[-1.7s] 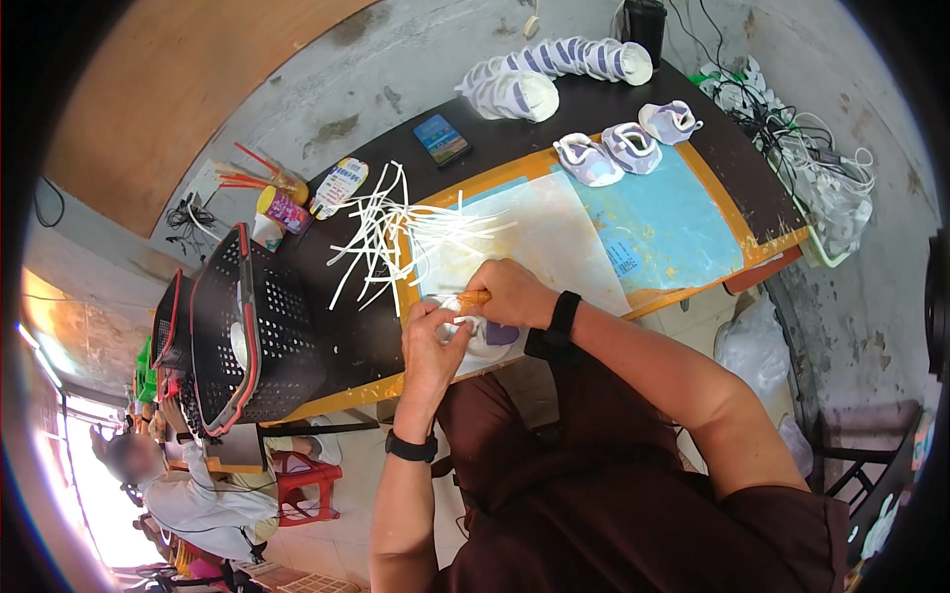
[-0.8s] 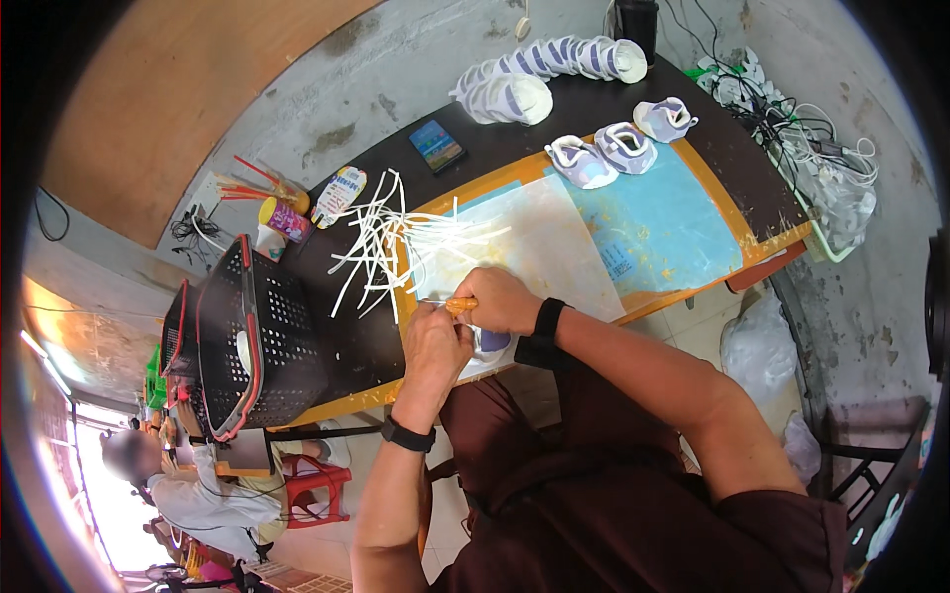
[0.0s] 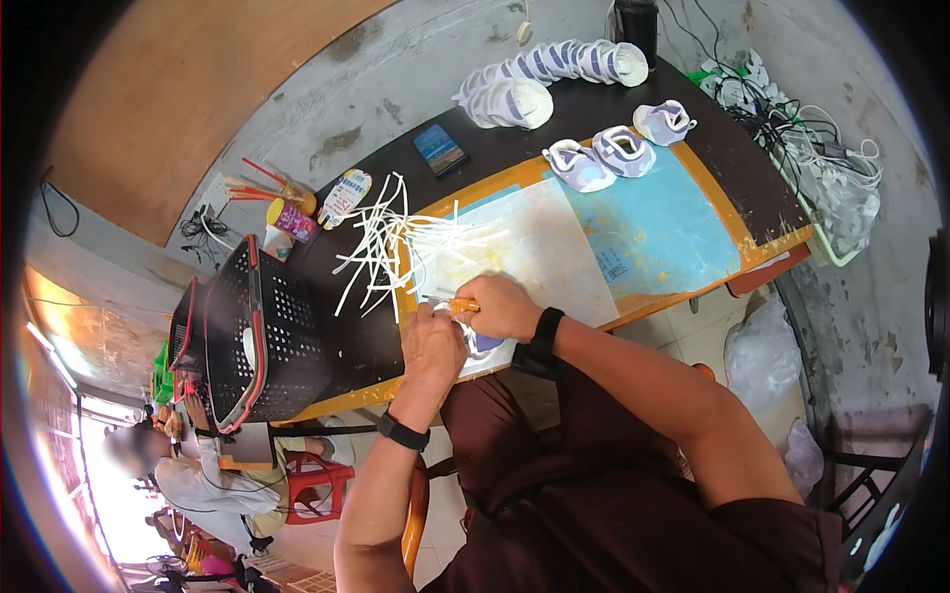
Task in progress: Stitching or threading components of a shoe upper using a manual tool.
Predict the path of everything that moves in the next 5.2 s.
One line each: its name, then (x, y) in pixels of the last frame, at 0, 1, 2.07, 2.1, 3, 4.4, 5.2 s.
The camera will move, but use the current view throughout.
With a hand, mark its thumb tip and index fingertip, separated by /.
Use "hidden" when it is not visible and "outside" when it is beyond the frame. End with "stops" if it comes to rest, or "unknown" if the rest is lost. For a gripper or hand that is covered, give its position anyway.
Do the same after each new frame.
awl with orange wooden handle: (462, 305) (460, 319) (455, 316) (454, 317) (456, 318) (471, 319) (468, 329)
left hand: (450, 324)/(445, 319) (446, 331)/(444, 334) (447, 335)/(446, 333) (447, 336)/(446, 333) (446, 340)/(444, 337) (448, 356)/(451, 332) (455, 362)/(447, 354)
right hand: (462, 314)/(462, 307) (461, 326)/(464, 317) (462, 327)/(467, 314) (461, 326)/(467, 314) (461, 329)/(463, 323) (485, 327)/(473, 324) (478, 334)/(470, 327)

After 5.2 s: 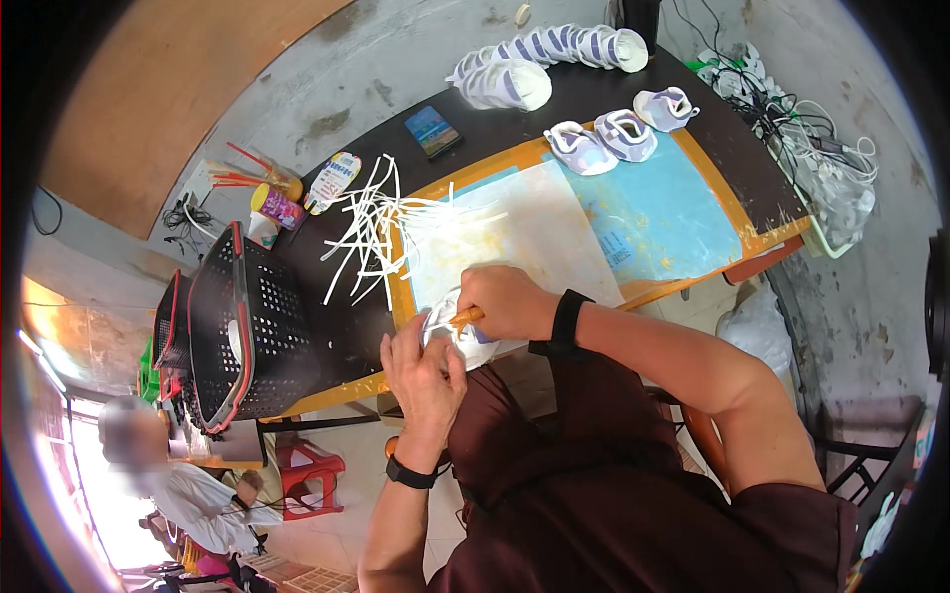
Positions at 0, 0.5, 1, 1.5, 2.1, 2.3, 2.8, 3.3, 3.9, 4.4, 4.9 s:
awl with orange wooden handle: (465, 317) (452, 329) (454, 329) (451, 335) (450, 346) (450, 343) (442, 333) (442, 331) (449, 328) (452, 317) (442, 340)
white and purple shoe upper: (462, 334) (455, 334) (454, 336) (453, 338) stops
left hand: (451, 351)/(443, 343) (454, 348)/(440, 336) (441, 345)/(434, 335) (443, 349)/(434, 338) (433, 345)/(431, 344) (434, 350)/(432, 344) (426, 341)/(426, 339) (426, 343)/(427, 343) (437, 364)/(439, 343) (445, 379)/(448, 350) (442, 381)/(448, 357)
right hand: (475, 322)/(467, 314) (461, 336)/(466, 326) (459, 339)/(464, 332) (454, 343)/(456, 334) (449, 344)/(460, 344) (447, 347)/(460, 343) (452, 339)/(457, 332) (450, 339)/(459, 330) (453, 330)/(457, 324) (456, 327)/(459, 321) (455, 340)/(458, 337)

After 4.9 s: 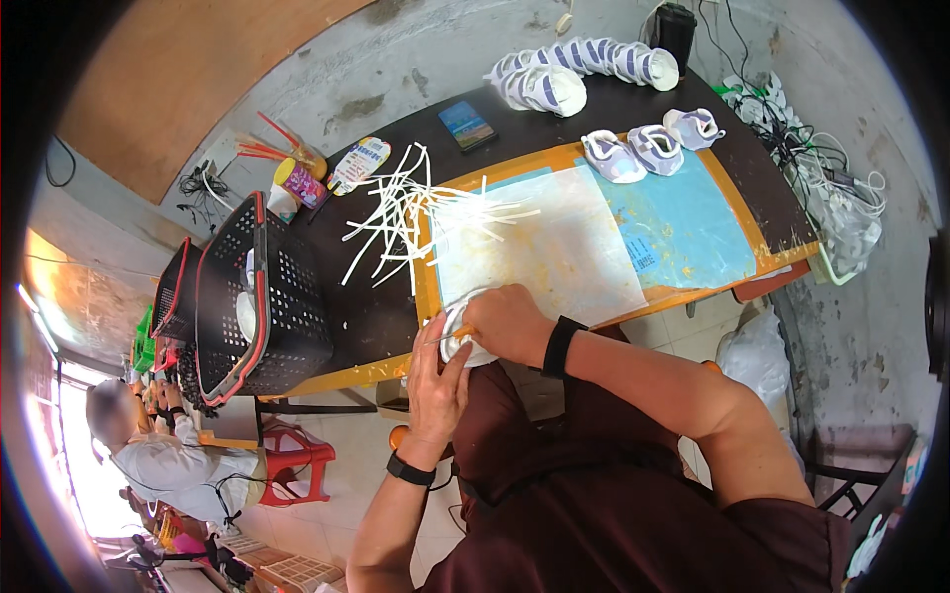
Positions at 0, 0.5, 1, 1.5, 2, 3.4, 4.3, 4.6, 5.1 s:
awl with orange wooden handle: (463, 329) (461, 333) (472, 312) (499, 268) (493, 271) (517, 286) (557, 279) (622, 139) (590, 68)
white and purple shoe upper: (468, 329) (462, 330) (472, 327) (465, 317) (425, 305) (464, 351) (468, 314) (514, 147) (565, 89)
left hand: (459, 370)/(469, 346) (460, 370)/(468, 346) (469, 367)/(467, 337) (463, 349)/(459, 335) (383, 324)/(408, 307) (459, 349)/(468, 325) (454, 299)/(479, 273) (489, 286)/(507, 278) (441, 323)/(440, 315)
right hand: (476, 330)/(480, 328) (474, 340)/(479, 333) (480, 318)/(478, 316) (481, 279)/(482, 278) (471, 321)/(458, 280) (508, 362)/(484, 344) (522, 339)/(496, 306) (563, 180)/(555, 171) (584, 77)/(598, 75)

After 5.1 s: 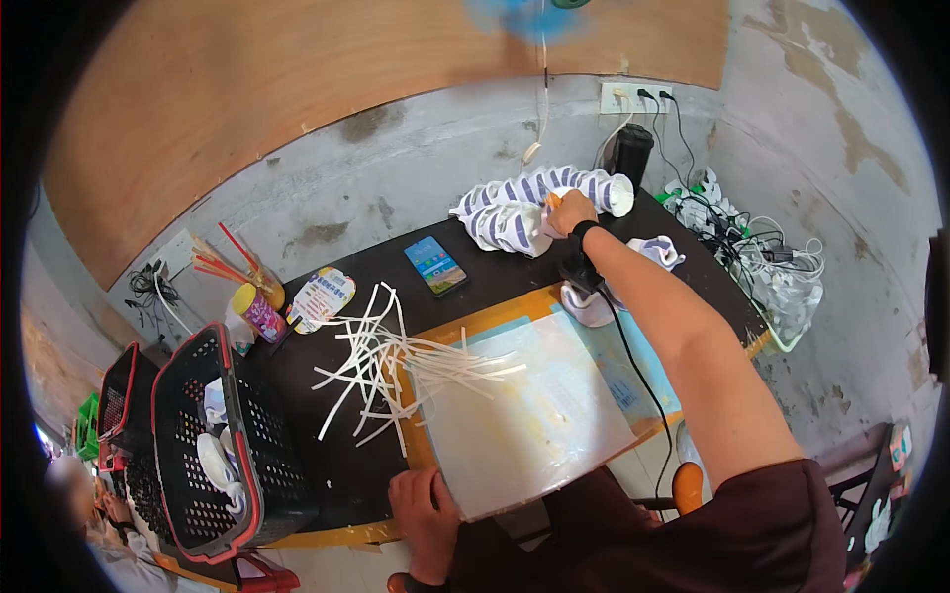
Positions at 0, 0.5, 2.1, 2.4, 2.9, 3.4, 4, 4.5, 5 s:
awl with orange wooden handle: (552, 202) (553, 203) (582, 381) (570, 429) (556, 436) (576, 387) (543, 421) (518, 488) (539, 446)
white and purple shoe upper: (589, 304) (589, 304) (545, 388) (505, 448) (523, 480) (535, 413) (497, 449) (507, 430) (511, 435)
white lace strip: hidden hidden hidden hidden hidden hidden (374, 409) (383, 413) (513, 454)
left hand: (434, 479)/(434, 472) (433, 484)/(432, 475) (490, 448)/(500, 443) (483, 445)/(481, 429) (494, 471)/(486, 454) (376, 444)/(365, 435) (386, 427)/(375, 426) (372, 429)/(366, 428) (507, 472)/(504, 474)
right hand: (548, 211)/(559, 208) (532, 219)/(540, 221) (560, 418)/(566, 403) (562, 456)/(554, 447) (536, 475)/(521, 446) (552, 410)/(552, 408) (521, 442)/(517, 438) (522, 477)/(504, 458) (517, 462)/(509, 470)

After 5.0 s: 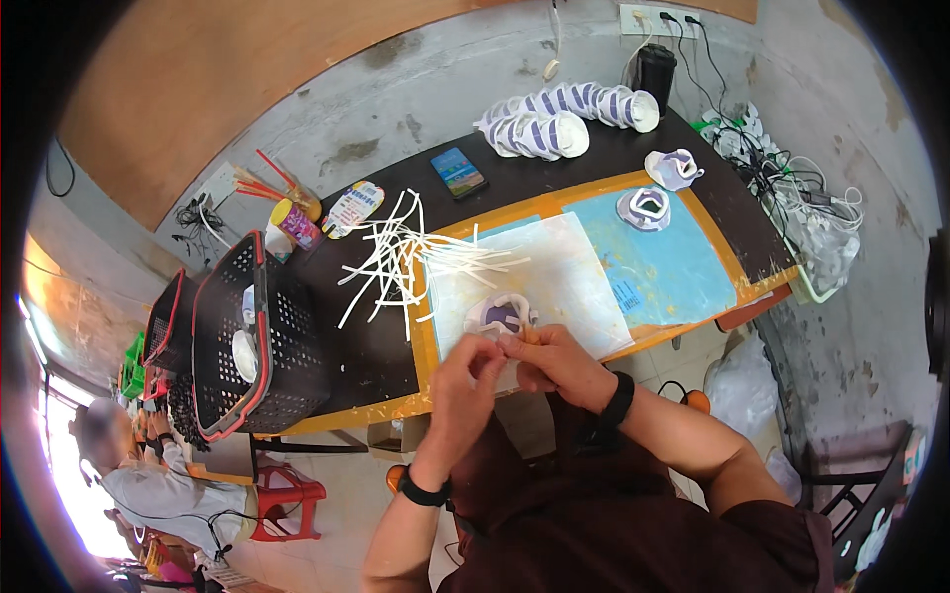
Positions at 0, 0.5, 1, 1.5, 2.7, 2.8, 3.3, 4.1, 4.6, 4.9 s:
awl with orange wooden handle: (528, 334) (581, 299) (561, 319) (557, 331) (543, 387) (542, 387) (512, 429) (501, 447) (495, 401) (507, 360)
white and purple shoe upper: (502, 319) (503, 325) (519, 346) (499, 366) (471, 413) (470, 413) (457, 433) (461, 443) (451, 391) (471, 355)
white lace strip: (502, 338) (553, 300) (553, 368) (543, 388) (504, 404) (503, 405) (491, 424) (498, 430) (480, 392) (490, 397)
left hand: (495, 356)/(491, 357) (499, 326)/(463, 319) (513, 356)/(483, 316) (486, 386)/(488, 368) (468, 428)/(469, 418) (465, 426)/(467, 419) (453, 437)/(455, 432) (459, 451)/(462, 448) (463, 410)/(452, 391) (469, 367)/(461, 350)
right hand: (504, 345)/(498, 356) (554, 310)/(547, 310) (536, 340)/(541, 331) (529, 350)/(524, 348) (517, 402)/(516, 403) (516, 401)/(516, 403) (526, 431)/(510, 407) (514, 455)/(501, 444) (514, 408)/(499, 399) (515, 366)/(517, 370)

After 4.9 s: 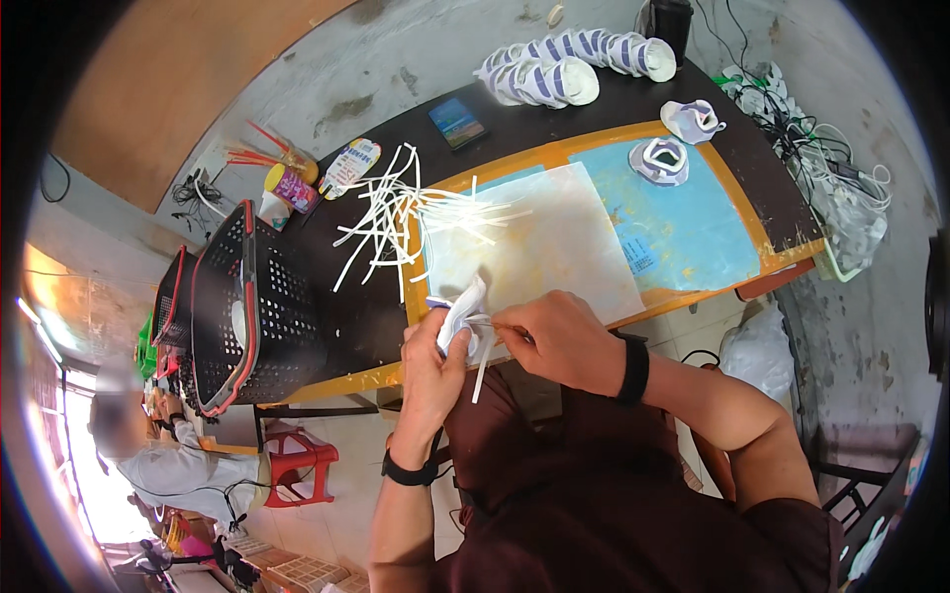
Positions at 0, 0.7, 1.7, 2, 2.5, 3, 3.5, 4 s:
awl with orange wooden handle: (502, 326) (488, 311) (478, 308) (474, 308) hidden hidden hidden hidden
white and purple shoe upper: (465, 319) (463, 302) stops
white lace strip: (482, 366) (481, 358) (488, 347) (485, 358) (487, 362) stops
left hand: (464, 331)/(456, 313) (458, 318)/(450, 301) (455, 316)/(460, 292) (452, 320)/(459, 291) (450, 316)/(454, 291) stops
right hand: (510, 333)/(513, 336) (494, 316)/(497, 320) (492, 320)/(490, 329) (493, 319)/(498, 316) (484, 324)/(494, 323) (488, 326)/(491, 319) (482, 307)/(483, 312) (477, 304)/(478, 312)

